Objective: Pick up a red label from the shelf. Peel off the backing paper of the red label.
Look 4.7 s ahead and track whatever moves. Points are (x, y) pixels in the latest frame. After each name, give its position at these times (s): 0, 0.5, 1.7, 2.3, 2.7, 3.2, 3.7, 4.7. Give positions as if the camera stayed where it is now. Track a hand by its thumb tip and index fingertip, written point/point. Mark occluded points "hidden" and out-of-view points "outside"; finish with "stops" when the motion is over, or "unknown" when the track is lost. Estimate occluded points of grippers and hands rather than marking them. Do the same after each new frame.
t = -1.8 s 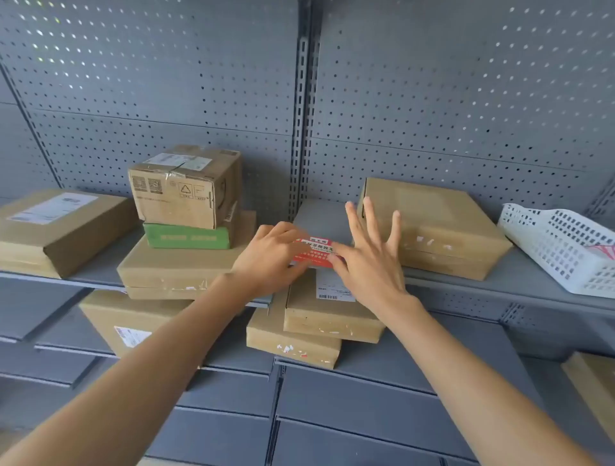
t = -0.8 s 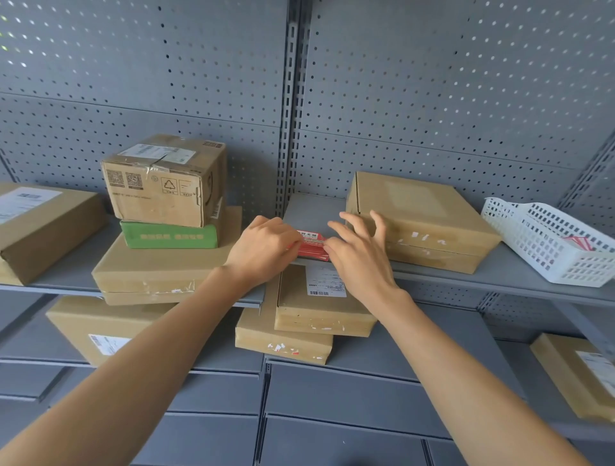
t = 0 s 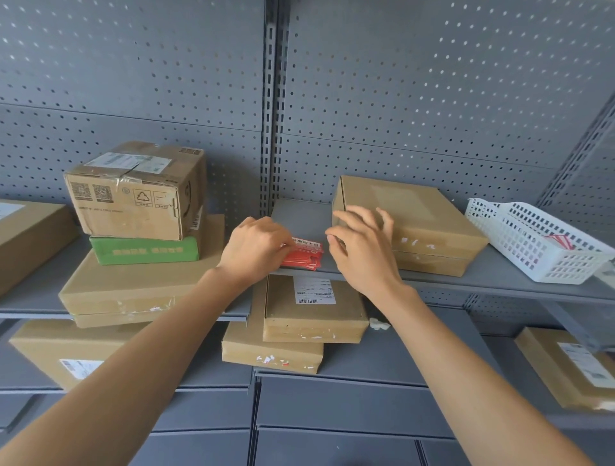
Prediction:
red and white label: (302, 244) (326, 182) (478, 157) (486, 165) (498, 173) (490, 188) (485, 186) (477, 189)
left hand: (288, 246)/(284, 246) (306, 178)/(306, 184) (457, 152)/(462, 169) (469, 164)/(454, 142) (489, 180)/(494, 186) (485, 183)/(494, 188) (480, 179)/(487, 188) (471, 181)/(472, 193)
right hand: (335, 235)/(332, 238) (366, 190)/(356, 201) (504, 189)/(492, 189) (515, 187)/(503, 189) (504, 185)/(493, 193) (498, 190)/(485, 196) (493, 186)/(478, 190) (483, 194)/(480, 200)

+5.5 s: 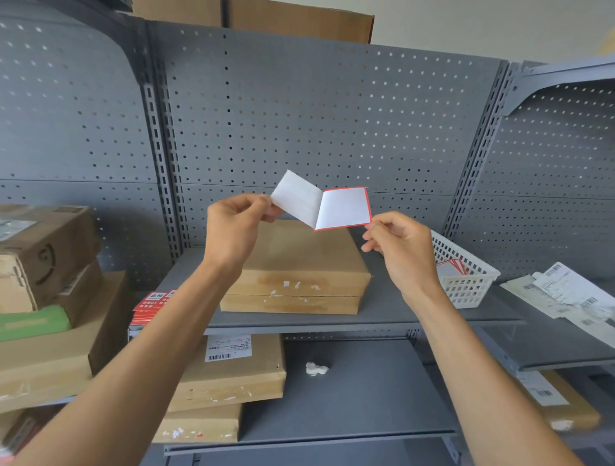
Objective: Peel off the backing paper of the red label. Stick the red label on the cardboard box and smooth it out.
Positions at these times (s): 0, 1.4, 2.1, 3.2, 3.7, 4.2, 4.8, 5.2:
red and white label: (297, 199) (409, 219) (396, 221) (347, 237) (312, 260) (297, 296) stops
red-edged backing paper: (343, 208) (457, 257) (453, 267) hidden hidden hidden hidden hidden
left hand: (265, 202)/(278, 212) (387, 223)/(396, 223) (377, 222)/(386, 225) (313, 229)/(313, 227) (276, 256)/(278, 258) (266, 296)/(270, 300) stops
right hand: (374, 230)/(366, 232) (470, 251)/(459, 254) (472, 238)/(463, 238) (378, 245)/(373, 251) (342, 263)/(339, 268) (325, 295)/(323, 300) (322, 298)/(319, 304) (322, 296)/(318, 301)

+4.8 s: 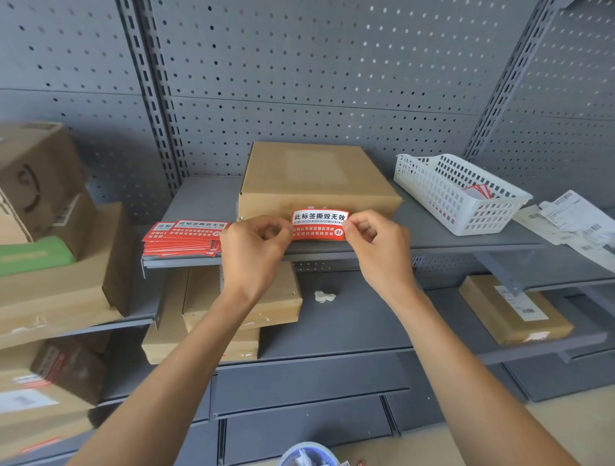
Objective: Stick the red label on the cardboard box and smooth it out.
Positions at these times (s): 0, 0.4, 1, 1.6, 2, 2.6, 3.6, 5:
red and white label: (319, 225) (319, 222) (318, 222) (317, 221) (317, 221) (318, 214) (329, 179) (331, 153)
flat brown cardboard box: (315, 188) (315, 188) (315, 188) (315, 188) (315, 188) (316, 184) (330, 175) (329, 153)
left hand: (285, 223)/(293, 232) (286, 219)/(294, 230) (286, 220)/(293, 229) (289, 220)/(279, 222) (276, 198)/(256, 177) (304, 191)/(294, 178) (292, 149)/(291, 126) (311, 157)/(291, 107)
right hand: (349, 224)/(345, 230) (348, 222)/(344, 227) (346, 219)/(345, 226) (344, 216)/(357, 229) (356, 209)/(383, 188) (335, 191)/(350, 180) (366, 157)/(367, 138) (341, 160)/(377, 107)

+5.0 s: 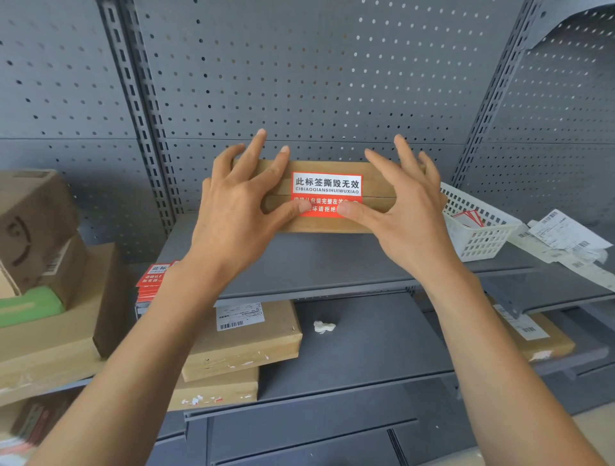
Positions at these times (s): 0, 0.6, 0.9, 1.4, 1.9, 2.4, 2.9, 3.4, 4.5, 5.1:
red and white label: (327, 195) (327, 193) (328, 193) (327, 196) (325, 201) (327, 207) (325, 210) (329, 212) (323, 202) (320, 204)
flat brown cardboard box: (325, 196) (325, 194) (326, 194) (326, 197) (323, 202) (326, 207) (324, 209) (326, 211) (321, 202) (319, 204)
left hand: (307, 201)/(285, 152) (320, 208)/(285, 149) (313, 209)/(285, 152) (306, 205)/(284, 153) (282, 205)/(278, 163) (299, 194)/(286, 166) (307, 187)/(291, 171) (307, 182)/(293, 174) (291, 205)/(283, 166) (289, 220)/(281, 168)
right hand: (337, 201)/(368, 149) (326, 203)/(363, 150) (339, 209)/(371, 149) (351, 198)/(364, 155) (366, 210)/(364, 160) (351, 197)/(365, 164) (338, 189)/(357, 169) (357, 182)/(359, 173) (364, 204)/(366, 161) (351, 218)/(360, 162)

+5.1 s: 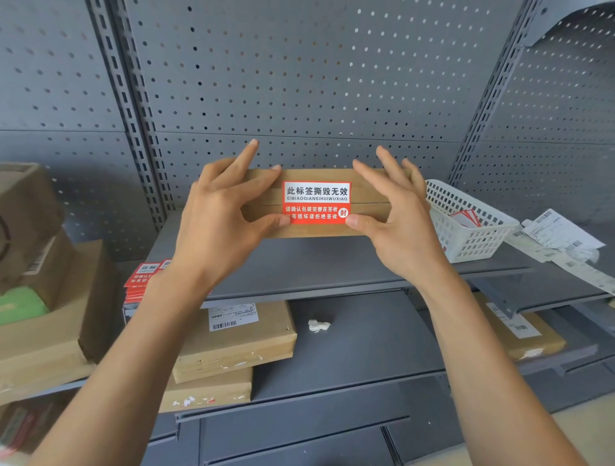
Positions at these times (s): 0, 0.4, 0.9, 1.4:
red and white label: (316, 203) (311, 211) (309, 248) (306, 261)
flat brown cardboard box: (315, 203) (309, 210) (302, 222) (301, 226)
left hand: (285, 219)/(276, 164) (267, 220)/(270, 175) (268, 255)/(266, 220) (266, 269)/(260, 232)
right hand: (349, 217)/(358, 159) (355, 222)/(351, 168) (349, 256)/(355, 205) (347, 269)/(355, 222)

